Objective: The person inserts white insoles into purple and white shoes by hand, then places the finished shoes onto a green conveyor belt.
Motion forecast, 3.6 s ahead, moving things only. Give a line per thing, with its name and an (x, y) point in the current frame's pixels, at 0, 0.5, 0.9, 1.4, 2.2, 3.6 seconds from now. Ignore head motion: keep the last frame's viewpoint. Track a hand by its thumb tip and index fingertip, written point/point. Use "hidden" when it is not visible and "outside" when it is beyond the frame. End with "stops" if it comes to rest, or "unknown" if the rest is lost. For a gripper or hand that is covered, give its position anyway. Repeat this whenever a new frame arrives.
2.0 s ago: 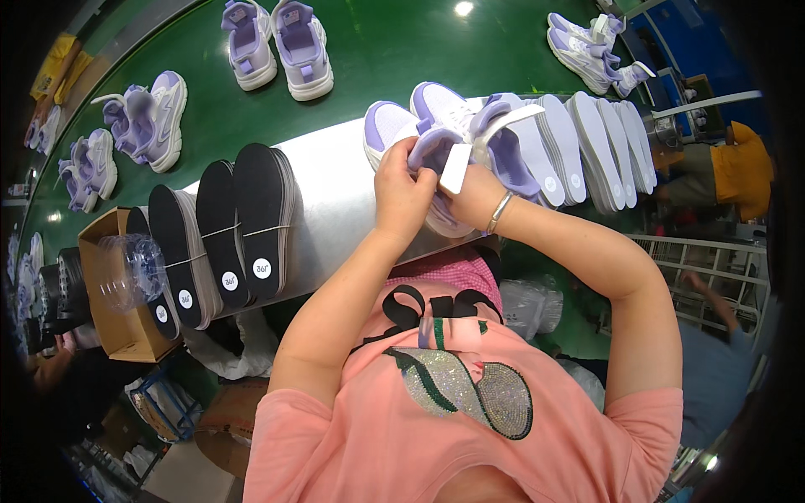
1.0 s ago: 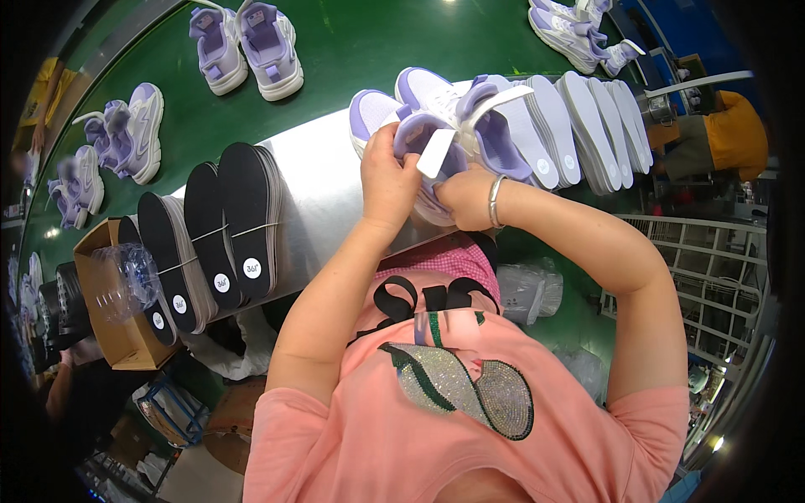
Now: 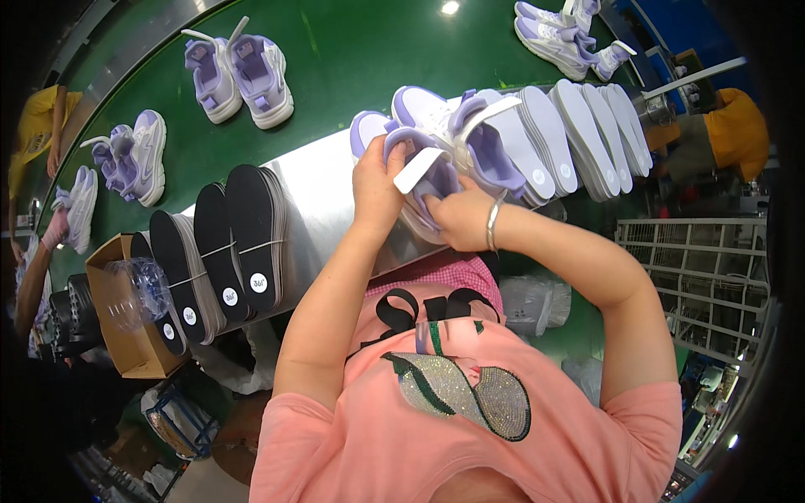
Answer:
purple and white sneaker: (405, 174) (360, 146) stops
purple and white sneaker: (460, 141) (453, 150) (450, 158) (449, 162) (451, 170) (462, 166)
white insole: (430, 207) (405, 185) (377, 161) stops
white insole: (551, 138) (551, 138) (545, 128) (531, 203) (496, 186) (486, 178)
left hand: (402, 144)/(403, 142) (369, 149)/(346, 109) (453, 142)/(436, 111) (449, 131)/(436, 120) (446, 143)/(432, 133) (463, 138)/(449, 127)
right hand: (449, 230)/(440, 213) (495, 202)/(498, 183) (540, 157)/(558, 142) (532, 203)/(535, 214) (515, 205)/(518, 190) (511, 212)/(509, 212)

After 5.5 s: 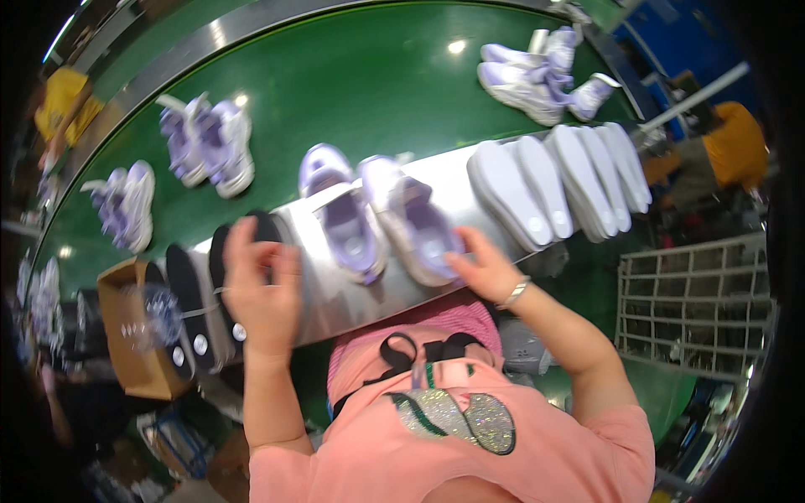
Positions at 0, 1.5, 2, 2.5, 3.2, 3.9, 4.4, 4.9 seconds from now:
purple and white sneaker: (410, 220) (253, 151) stops
purple and white sneaker: (521, 91) (508, 56) (421, 233) (413, 254) (405, 252) (407, 243) (394, 234) (400, 230)
purple and white sneaker: (526, 57) hidden (413, 179) (416, 196) (430, 192) stops
white insole: (512, 191) (512, 191) hidden hidden (500, 192) (474, 223) (425, 264) (429, 256)
left hand: (289, 251)/(247, 223) (195, 324)/(176, 314) (187, 358)/(183, 364) (184, 373)/(164, 364) (420, 228)/(404, 206) (410, 201)/(405, 201) (404, 199)/(393, 195) (177, 380)/(164, 380)
right hand: (450, 257)/(455, 234) (550, 71)/(545, 62) (481, 212)/(478, 199) (465, 231)/(468, 217) (501, 207)/(514, 188) (530, 250)/(530, 244) (452, 279)/(459, 253) (465, 269)/(472, 250)

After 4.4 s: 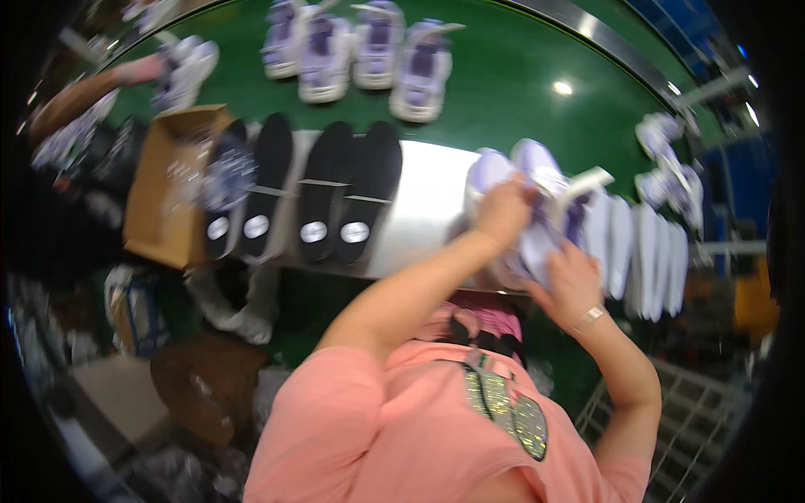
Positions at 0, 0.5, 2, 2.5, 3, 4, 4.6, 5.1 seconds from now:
purple and white sneaker: (506, 216) (509, 217) (498, 215) (500, 215) (481, 189) (486, 176) stops
purple and white sneaker: (553, 189) (553, 189) (553, 189) (553, 189) (553, 189) (548, 226) stops
white insole: (538, 251) (539, 248) hidden (515, 244) (492, 200) stops
white insole: (619, 245) (619, 245) (619, 245) (619, 245) (619, 245) (573, 276) (551, 243) (553, 247)
left hand: (531, 192)/(520, 184) (191, 245)/(173, 238) (507, 216)/(512, 197) (510, 213)/(510, 200) (490, 166)/(489, 150) (567, 210)/(559, 200) (560, 208)/(555, 202) (567, 213)/(563, 207)
right hand: (536, 280)/(555, 260) (545, 278)/(560, 264) (508, 256)/(507, 253) (522, 280)/(519, 263) (569, 246)/(570, 227) (577, 275)/(572, 278) (553, 277)/(556, 275) (526, 237)/(522, 216)

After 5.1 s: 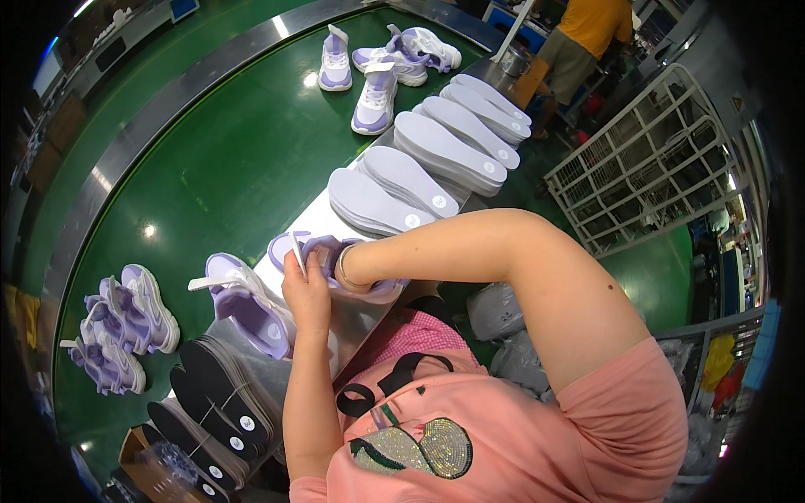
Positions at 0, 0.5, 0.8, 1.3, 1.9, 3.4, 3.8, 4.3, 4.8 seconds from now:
purple and white sneaker: (330, 264) (330, 266) (335, 263) (344, 261) (339, 263) (185, 237) stops
purple and white sneaker: (376, 99) (376, 99) (376, 99) (376, 99) (376, 99) (376, 99) (299, 114) (244, 261) (292, 281)
purple and white sneaker: (335, 62) (335, 62) (335, 62) (335, 62) (335, 62) (335, 62) (287, 84) (247, 209) (325, 233)
white insole: (346, 273) (351, 272) (350, 271) (362, 273) hidden hidden hidden hidden hidden
left hand: (312, 254)/(308, 252) (306, 249)/(310, 258) (304, 243)/(321, 248) (307, 240)/(316, 241) (148, 477)/(138, 477) (295, 278)/(274, 263) (300, 271)/(280, 259) (283, 257)/(217, 277) (295, 271)/(253, 263)
right hand: (333, 283)/(316, 272) (381, 292)/(382, 281) (362, 277)/(360, 266) (336, 231)/(338, 232) (393, 286)/(382, 260) (340, 63)/(339, 39) (315, 78)/(312, 75) (290, 238)/(287, 226) (385, 201)/(391, 186)

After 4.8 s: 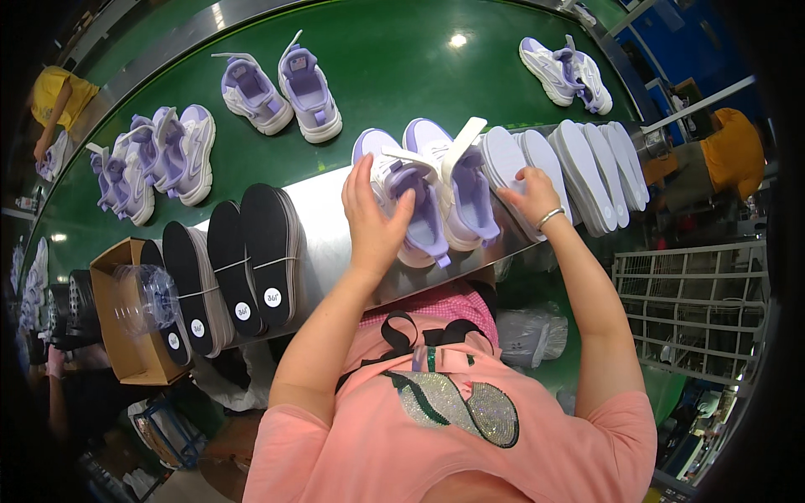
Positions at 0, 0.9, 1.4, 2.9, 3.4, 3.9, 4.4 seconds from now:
purple and white sneaker: (402, 199) (408, 202) (410, 197) (380, 206) (422, 177) stops
purple and white sneaker: (453, 182) (453, 182) (453, 182) (453, 182) (471, 181) (468, 196) (466, 196)
white insole: (508, 170) (467, 198) (435, 219) (399, 212) stops
white insole: (546, 166) (546, 166) (546, 166) (546, 166) (558, 160) (506, 232) (492, 210)
left hand: (404, 191)/(368, 157) (414, 193)/(398, 176) (416, 193)/(402, 173) (368, 191)/(356, 158) (484, 156)/(467, 142) (480, 181)/(464, 162) (477, 179)/(464, 168)
right hand: (510, 185)/(522, 176) (433, 228)/(440, 224) (453, 239)/(455, 234) (467, 234)/(457, 209) (561, 179)/(572, 180) (504, 226)/(509, 224) (502, 228)/(505, 225)

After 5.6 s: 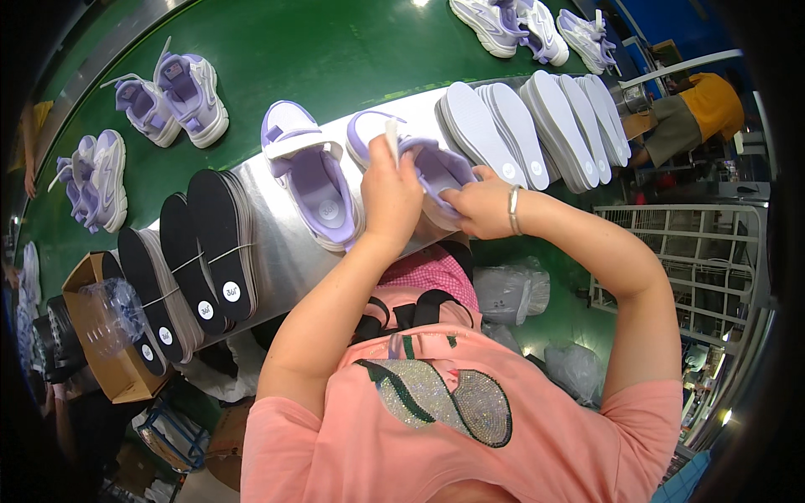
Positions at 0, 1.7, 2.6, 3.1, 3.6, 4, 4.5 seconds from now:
purple and white sneaker: (413, 170) (304, 41) stops
purple and white sneaker: (485, 24) (485, 24) (472, 19) (390, 160) (398, 167) (405, 164) (397, 157)
purple and white sneaker: (541, 30) (535, 21) (507, 8) (446, 120) (467, 142) stops
white insole: (483, 133) (483, 133) (483, 133) (483, 133) (492, 123) (549, 92) (427, 168)
left hand: (407, 154)/(392, 142) (359, 160)/(345, 132) (374, 149)/(365, 131) (412, 161)/(371, 129) (380, 125)/(379, 126) (404, 138)/(393, 128) (402, 152)/(393, 131)
right hand: (464, 218)/(456, 208) (546, 71)/(537, 58) (483, 32)/(496, 27) (445, 221)/(449, 198) (489, 146)/(503, 133) (553, 124)/(556, 119) (432, 189)/(439, 179)

